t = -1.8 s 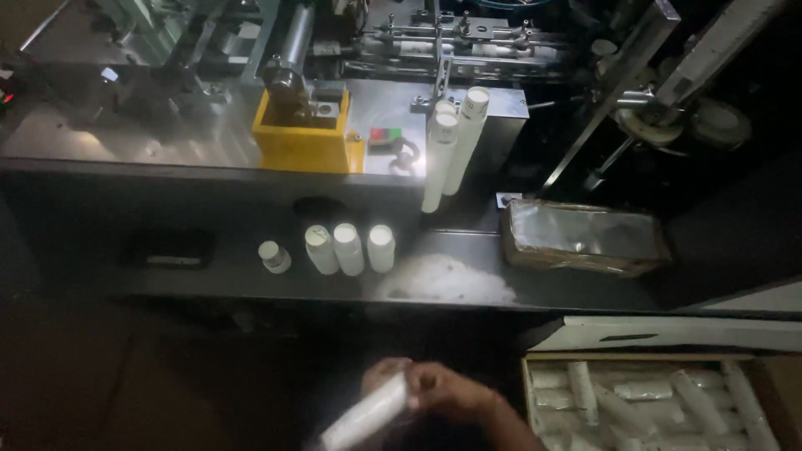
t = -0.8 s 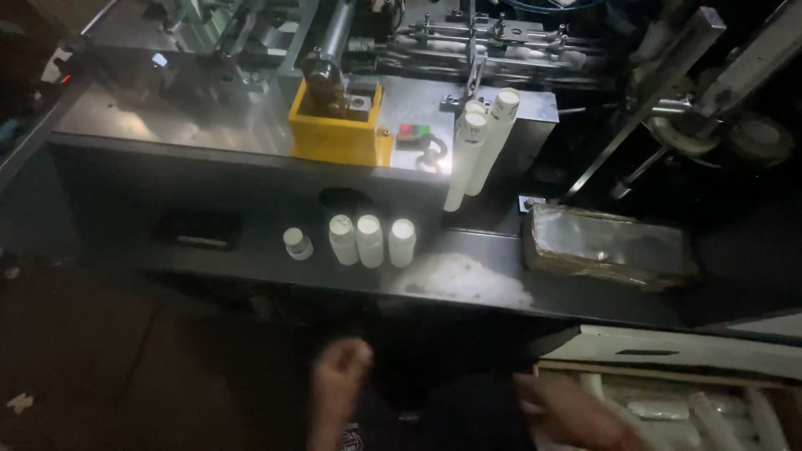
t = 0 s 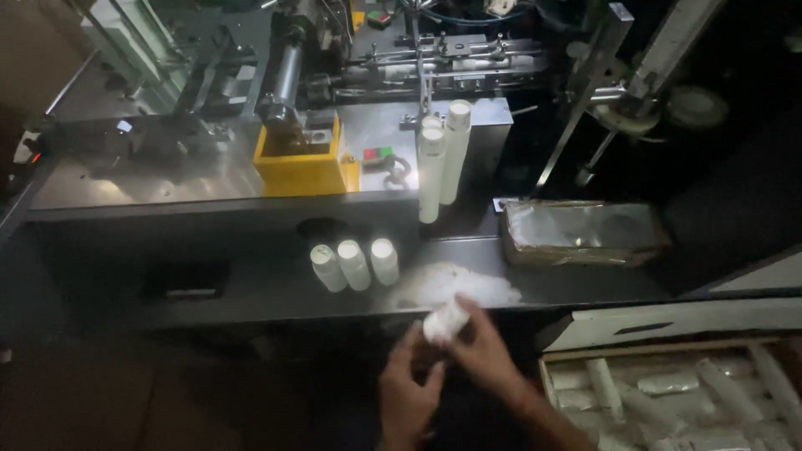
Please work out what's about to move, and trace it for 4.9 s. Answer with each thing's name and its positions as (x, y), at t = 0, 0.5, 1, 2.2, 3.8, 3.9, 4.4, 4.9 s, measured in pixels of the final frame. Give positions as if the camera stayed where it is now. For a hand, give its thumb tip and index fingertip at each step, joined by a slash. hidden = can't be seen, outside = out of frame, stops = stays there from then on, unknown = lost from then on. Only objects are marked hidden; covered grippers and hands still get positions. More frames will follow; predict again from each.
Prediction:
short stack of white paper cups: (445, 322) (434, 142) hidden hidden hidden hidden hidden hidden
tall stack of white paper cups: (431, 175) (431, 175) (448, 191) (426, 440) (465, 390) (480, 302) (434, 266) (434, 266)
short stack of white paper cups: hidden hidden hidden hidden hidden (430, 396) (432, 416) (484, 167)
left hand: (441, 363)/(417, 324) (424, 426)/(418, 417) (419, 402)/(414, 387) (419, 411)/(439, 414) (440, 439)/(455, 433) (427, 390)/(442, 386) (432, 404)/(435, 401) (450, 391)/(440, 375)
right hand: (440, 341)/(457, 299) (419, 158)/(425, 136) (438, 240)/(438, 221) (406, 279)/(409, 266) (458, 413)/(452, 364) (449, 321)/(462, 287) (437, 299)/(454, 268) (465, 169)/(476, 156)

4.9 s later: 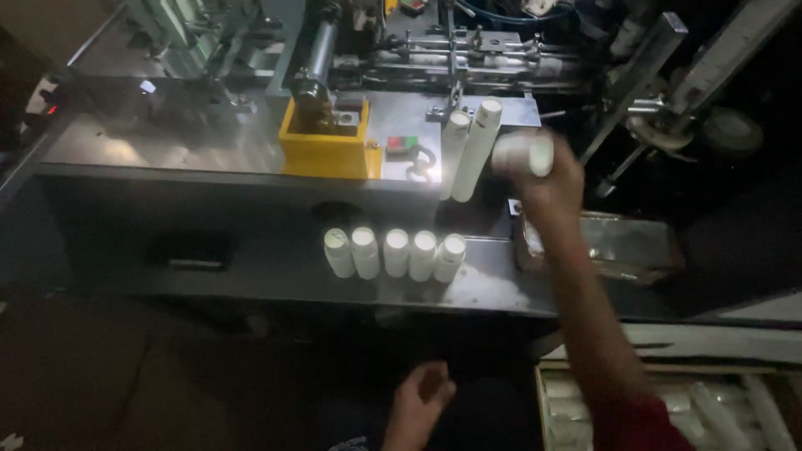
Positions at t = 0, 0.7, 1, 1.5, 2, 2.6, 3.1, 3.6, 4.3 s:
tall stack of white paper cups: (476, 150) (512, 125) (505, 311) (501, 415) (455, 422) (453, 425) (467, 425) (554, 310) (518, 272)
short stack of white paper cups: hidden hidden hidden hidden hidden hidden hidden (466, 393) (443, 411)
left hand: (451, 379)/(441, 362) (400, 386)/(395, 372) (413, 320)/(411, 285) (478, 427)/(500, 422) (455, 392)/(472, 399) (452, 387)/(473, 398) (454, 391)/(474, 395) (467, 393)/(482, 391) (444, 400)/(447, 403)
right hand: (503, 155)/(514, 143) (482, 192)/(495, 172) (462, 400)/(455, 372) (526, 430)/(513, 373) (458, 279)/(472, 259) (491, 277)/(504, 261) (493, 347)/(483, 329) (495, 326)/(499, 297) (505, 275)/(529, 249)

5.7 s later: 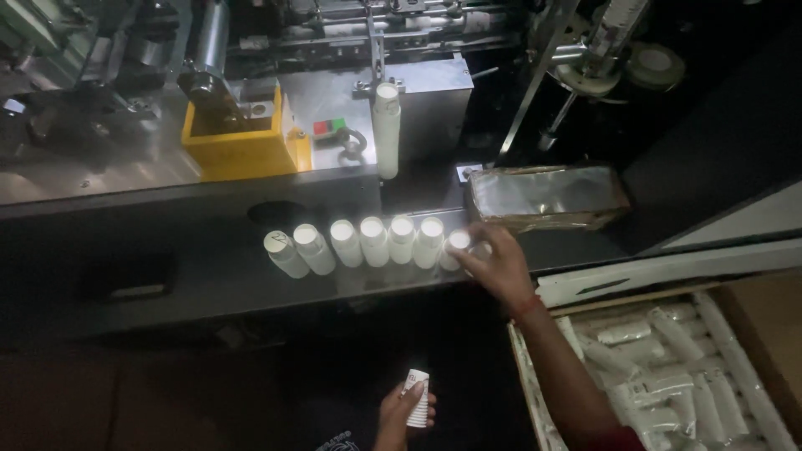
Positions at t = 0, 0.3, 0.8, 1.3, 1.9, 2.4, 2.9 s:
tall stack of white paper cups: (456, 249) (485, 252) (477, 260) (459, 248) stops
short stack of white paper cups: (417, 397) (416, 394) (423, 389) (411, 390) (246, 265) stops
clear plastic sleeve: hidden hidden hidden hidden (514, 192) (479, 290) (425, 340)
left hand: (419, 384)/(423, 384) (419, 383)/(426, 383) (420, 378)/(430, 375) (401, 374)/(419, 377) (262, 259)/(254, 259) (436, 339)/(417, 296) (436, 370)/(440, 361)
right hand: (452, 254)/(470, 233) (486, 253)/(498, 239) (473, 283)/(493, 261) (443, 275)/(454, 245) (519, 187)/(531, 171) (484, 280)/(477, 277) (433, 326)/(426, 326)

